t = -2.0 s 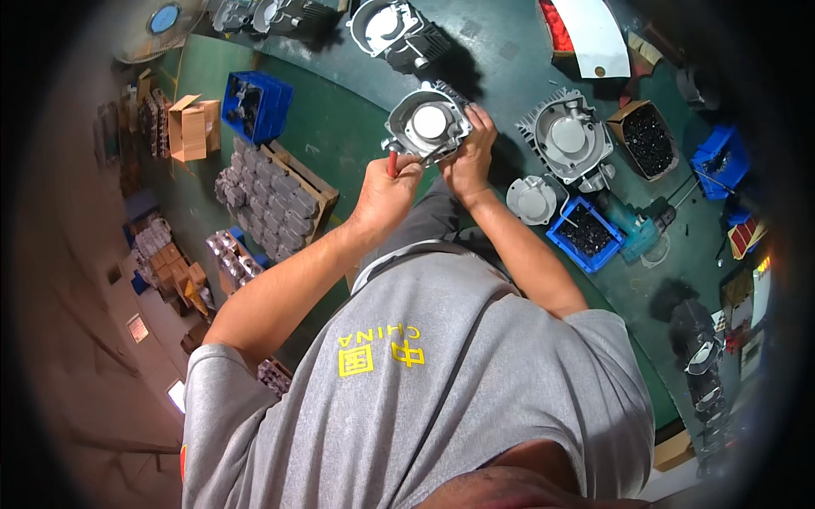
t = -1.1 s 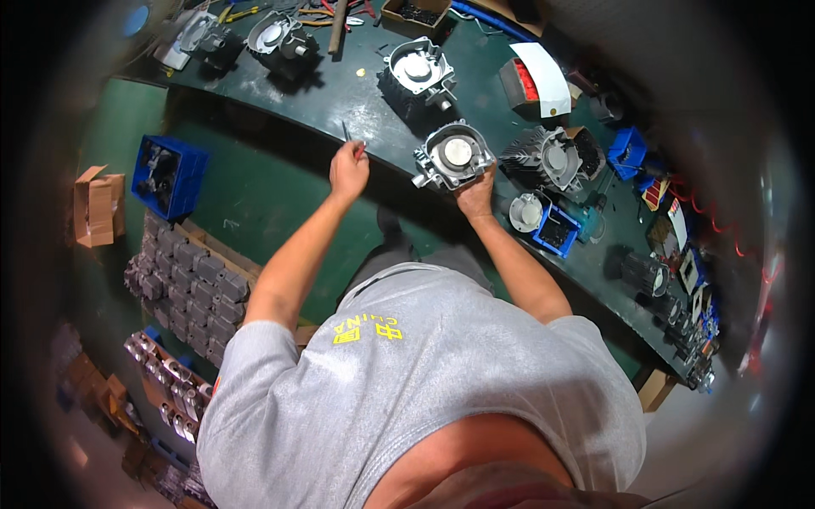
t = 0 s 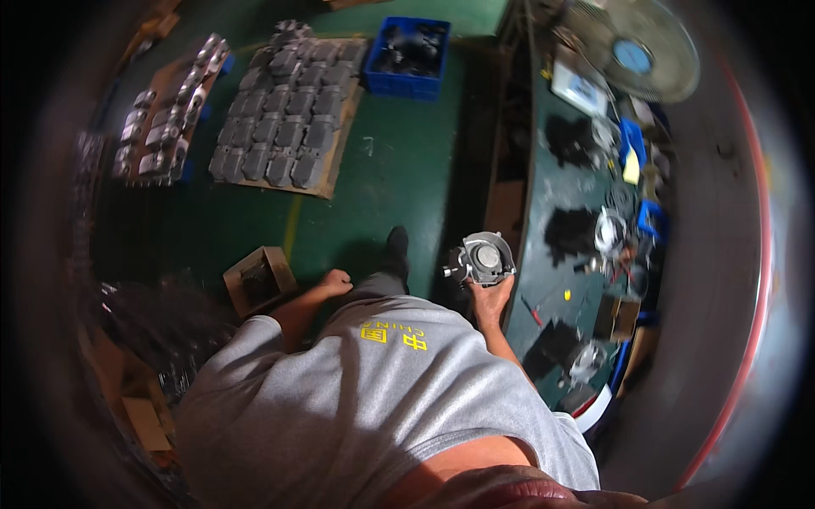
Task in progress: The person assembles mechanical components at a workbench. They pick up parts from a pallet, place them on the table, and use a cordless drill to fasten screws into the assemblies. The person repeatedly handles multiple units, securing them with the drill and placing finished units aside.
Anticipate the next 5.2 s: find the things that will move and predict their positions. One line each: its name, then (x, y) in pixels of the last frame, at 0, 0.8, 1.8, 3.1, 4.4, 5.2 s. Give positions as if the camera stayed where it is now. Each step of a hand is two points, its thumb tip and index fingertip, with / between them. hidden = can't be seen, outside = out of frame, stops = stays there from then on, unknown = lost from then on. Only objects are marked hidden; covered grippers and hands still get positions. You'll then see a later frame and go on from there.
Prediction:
finned aluminum housing: (484, 258) (448, 145) (353, 148) (190, 162) (202, 76) (207, 35)
left hand: (350, 287)/(344, 285) (310, 246)/(308, 252) (238, 285)/(240, 286) (127, 224)/(126, 224) (174, 73)/(175, 77) (209, 26)/(209, 34)
right hand: (468, 275)/(499, 262) (440, 151)/(464, 132) (339, 163)/(355, 132) (179, 175)/(196, 157) (194, 86)/(211, 73) (196, 36)/(211, 25)

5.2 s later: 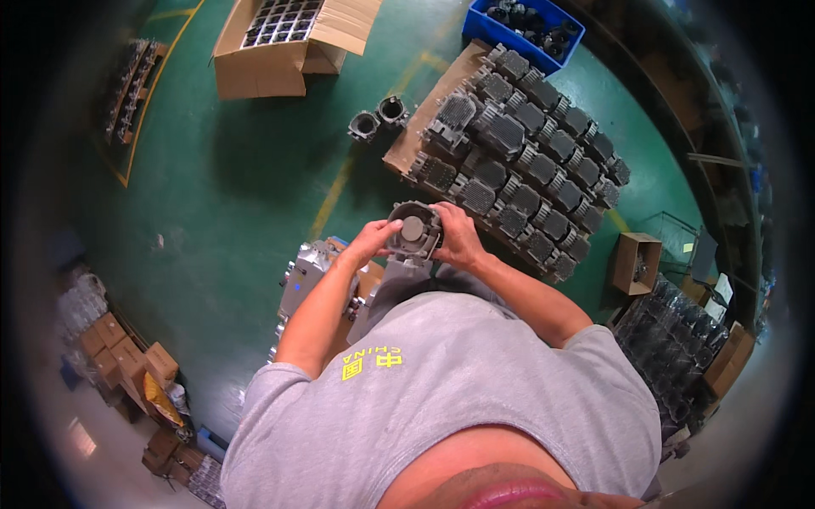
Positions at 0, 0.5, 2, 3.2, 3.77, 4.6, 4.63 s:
finned aluminum housing: (413, 233) (402, 193) (364, 162) stops
finned aluminum housing: (453, 118) (453, 118) (453, 118) (439, 126) (335, 209) (459, 242) (470, 247)
finned aluminum housing: (500, 132) (500, 132) (499, 126) (539, 220) (509, 340) (556, 376) (561, 378)
left hand: (399, 221)/(403, 229) (383, 198)/(381, 204) (437, 144)/(416, 114) (429, 138)/(430, 104) (326, 224)/(345, 188) (453, 243)/(462, 219) (462, 249)/(470, 225)
right hand: (429, 251)/(433, 207) (423, 206)/(429, 170) (503, 146)/(512, 115) (523, 245)/(561, 235) (497, 348)/(525, 349) (542, 383)/(558, 388) (545, 386)/(560, 390)

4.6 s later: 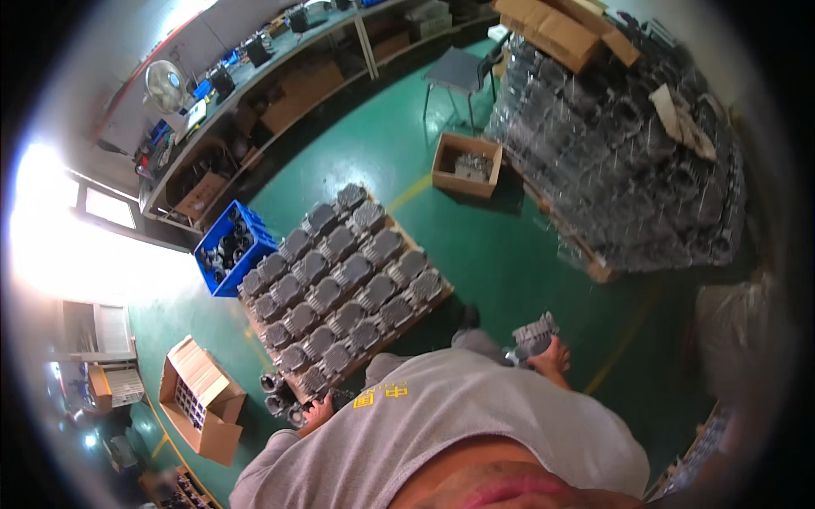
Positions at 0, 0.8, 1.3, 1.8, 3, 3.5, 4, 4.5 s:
finned aluminum housing: (339, 400) (385, 298) (346, 187) (329, 123) (301, 43) (299, 36) stops
finned aluminum housing: (535, 338) (558, 275) (509, 160) (453, 78) (356, 9) (349, 6) stops
left hand: (336, 407)/(326, 391) (384, 311)/(374, 292) (347, 201)/(330, 184) (329, 129)/(313, 121) (301, 47)/(289, 44) (328, 11)/(328, 25) (343, 6)/(338, 13) (339, 15)/(333, 21)
right hand: (529, 366)/(555, 341) (556, 296)/(574, 276) (512, 175)/(526, 158) (455, 86)/(468, 74) (359, 11)/(368, 4) (356, 8)/(360, 1) (352, 15)/(353, 5) (352, 11)/(354, 4)

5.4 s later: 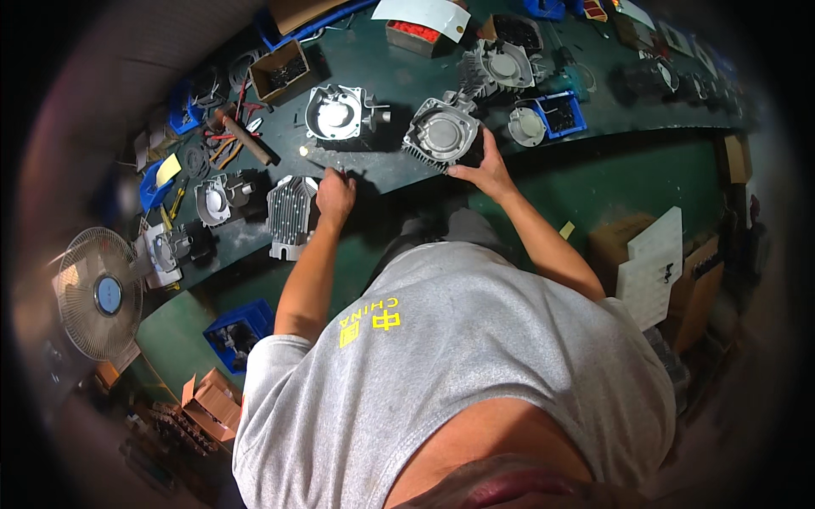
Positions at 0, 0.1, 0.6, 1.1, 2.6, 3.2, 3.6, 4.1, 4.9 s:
red marker pen: (341, 174) (337, 184) (341, 212) (392, 147) (442, 107) (475, 82) (463, 79) (464, 80) (455, 111)
thin metal file: (320, 164) (336, 167) (371, 209) (415, 155) hidden hidden hidden hidden hidden
left hand: (348, 180)/(335, 177) (347, 188)/(337, 188) (353, 214)/(343, 218) (402, 156)/(392, 167) (449, 118)/(434, 125) (482, 97)/(472, 110) (478, 89)/(481, 113) (479, 95)/(465, 65) (424, 118)/(427, 112)
right hand: (450, 170)/(474, 122) (454, 164)/(477, 120) (453, 134)/(461, 112) (452, 133)/(459, 108) (456, 133)/(462, 106) (453, 136)/(459, 110) (452, 135)/(457, 109) (449, 137)/(458, 110) (445, 134)/(456, 108)

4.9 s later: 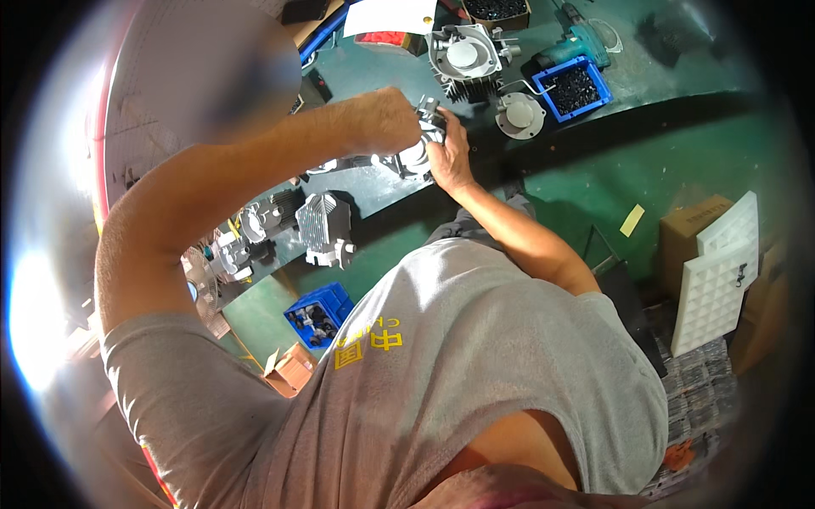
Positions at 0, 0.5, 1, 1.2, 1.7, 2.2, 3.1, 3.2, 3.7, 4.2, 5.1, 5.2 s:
red marker pen: (406, 128) (414, 143) (415, 133) (404, 123) (388, 116) (372, 178) (412, 204) (420, 205) (454, 193) (471, 188) (465, 180) (477, 190)
thin metal file: hidden hidden hidden hidden hidden (387, 157) (421, 172) (424, 174) (436, 167) (441, 155) stops
left hand: (385, 139)/(385, 133) (392, 146)/(395, 143) (407, 144)/(405, 143) (412, 138)/(404, 145) (410, 134)/(408, 146) (379, 175)/(380, 167) (412, 199)/(414, 182) (419, 199)/(420, 183) (437, 197)/(434, 189) (445, 196)/(442, 194) stops
right hand: (428, 141)/(438, 110) (431, 143)/(439, 113) (432, 142)/(440, 112) (434, 143)/(440, 113) (435, 140)/(438, 111) (445, 134)/(462, 109) (461, 171)/(439, 106) (460, 171)/(435, 107) (460, 165)/(419, 111) (455, 180)/(420, 114) (452, 181)/(420, 121) (450, 182)/(420, 122)

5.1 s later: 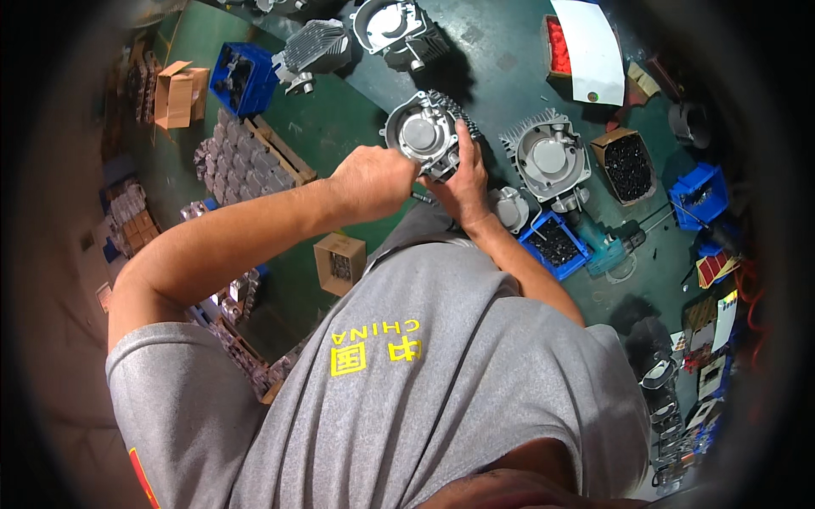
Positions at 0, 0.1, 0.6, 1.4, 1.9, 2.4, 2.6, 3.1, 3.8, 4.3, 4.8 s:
finned aluminum housing: (425, 134) (422, 136) (421, 140) (425, 135) (425, 136) (425, 134) (427, 133) (427, 132) (422, 135) (367, 153) (304, 152)
red marker pen: (418, 196) (413, 212) (408, 214) (399, 188) (389, 192) (392, 171) (412, 199) (414, 201) hidden hidden (289, 241)
left hand: (395, 185)/(398, 173) (394, 189)/(399, 176) (385, 204)/(395, 187) (401, 191)/(408, 176) (409, 189)/(414, 183) (402, 180)/(408, 173) (396, 186)/(397, 178) (394, 187)/(399, 175) (420, 180)/(422, 177) (333, 171)/(333, 182) (298, 236)/(300, 240)
right hand: (412, 180)/(463, 121) (411, 179)/(463, 122) (410, 184)/(456, 126) (419, 177)/(462, 123) (421, 177)/(462, 126) (420, 174)/(463, 124) (414, 173)/(465, 122) (416, 174)/(464, 125) (424, 166)/(456, 116) (382, 177)/(365, 125) (320, 165)/(298, 128)

